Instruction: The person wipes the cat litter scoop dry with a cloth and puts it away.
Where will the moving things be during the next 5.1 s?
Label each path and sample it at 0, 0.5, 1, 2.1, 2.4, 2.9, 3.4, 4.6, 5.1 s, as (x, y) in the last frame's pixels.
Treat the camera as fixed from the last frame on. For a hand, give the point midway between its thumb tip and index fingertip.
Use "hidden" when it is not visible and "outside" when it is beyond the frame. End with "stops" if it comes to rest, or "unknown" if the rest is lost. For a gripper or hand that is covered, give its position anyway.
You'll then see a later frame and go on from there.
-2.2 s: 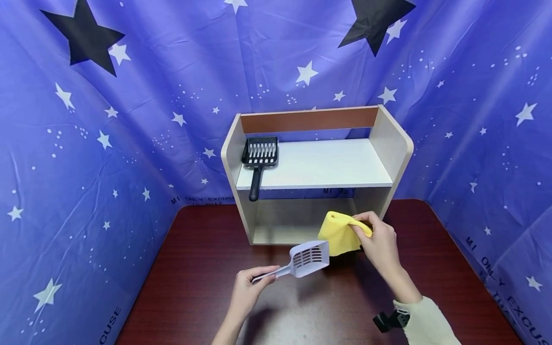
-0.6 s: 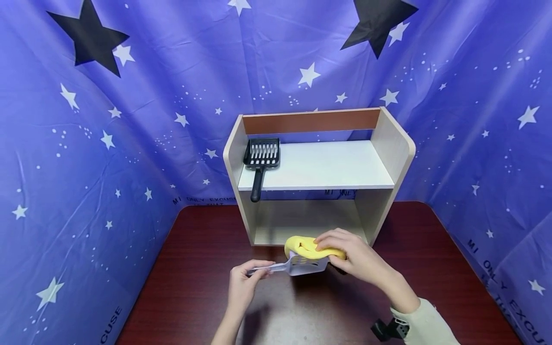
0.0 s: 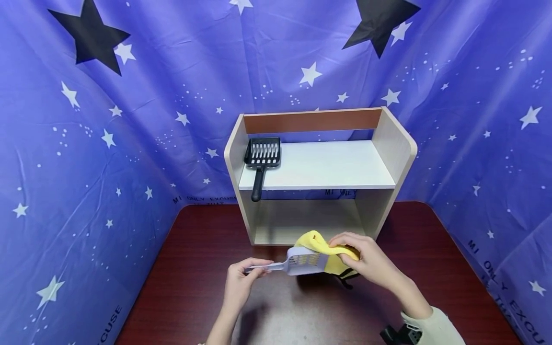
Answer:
light lavender litter scoop: (298, 263) (311, 276) (313, 278) (303, 268) (297, 263) (295, 264) (304, 266) (304, 266) (293, 258)
yellow cloth with black trim: (328, 253) (321, 257) (312, 261) (332, 262) (337, 265) (341, 266) (332, 251) (325, 253) (336, 262)
left hand: (272, 266) (283, 274) (284, 275) (274, 267) (270, 264) (268, 266) (275, 267) (275, 266) (265, 260)
right hand: (338, 252) (334, 251) (323, 259) (336, 256) (341, 256) (345, 255) (337, 243) (327, 249) (339, 250)

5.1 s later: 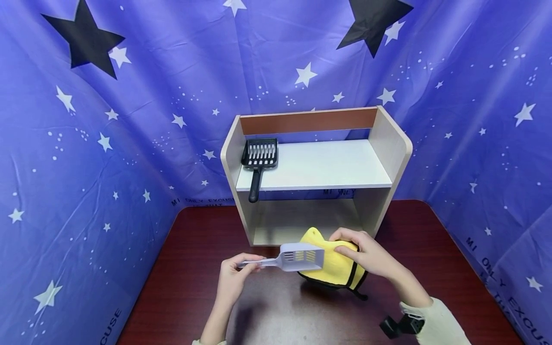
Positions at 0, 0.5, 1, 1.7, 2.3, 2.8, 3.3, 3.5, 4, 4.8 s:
light lavender litter scoop: (291, 259) (282, 246) (287, 238) (296, 240) stops
yellow cloth with black trim: (334, 262) (338, 262) (332, 252) (329, 241) (324, 252) (315, 259) (315, 264) (319, 266) (327, 245) (324, 257)
left hand: (263, 261) (257, 257) (271, 259) (294, 268) (300, 266) stops
right hand: (336, 249) (347, 251) (342, 242) (339, 236) (330, 250) (322, 258) (319, 262) (323, 259) (337, 238) (330, 251)

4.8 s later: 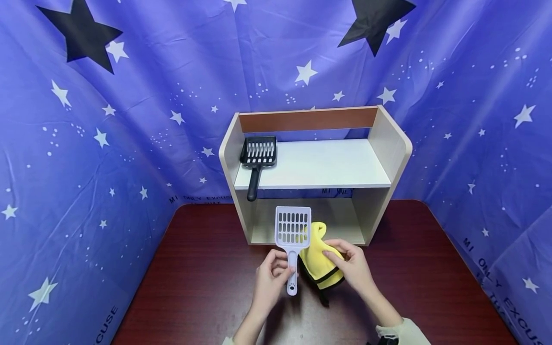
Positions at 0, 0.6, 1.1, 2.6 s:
light lavender litter scoop: (292, 237) (293, 230) (289, 218) (294, 165)
yellow cloth with black trim: (322, 257) (320, 267) (355, 281) (366, 287)
left hand: (297, 266) (298, 258) (294, 248) (295, 176)
right hand: (328, 250) (330, 259) (373, 263) (401, 273)

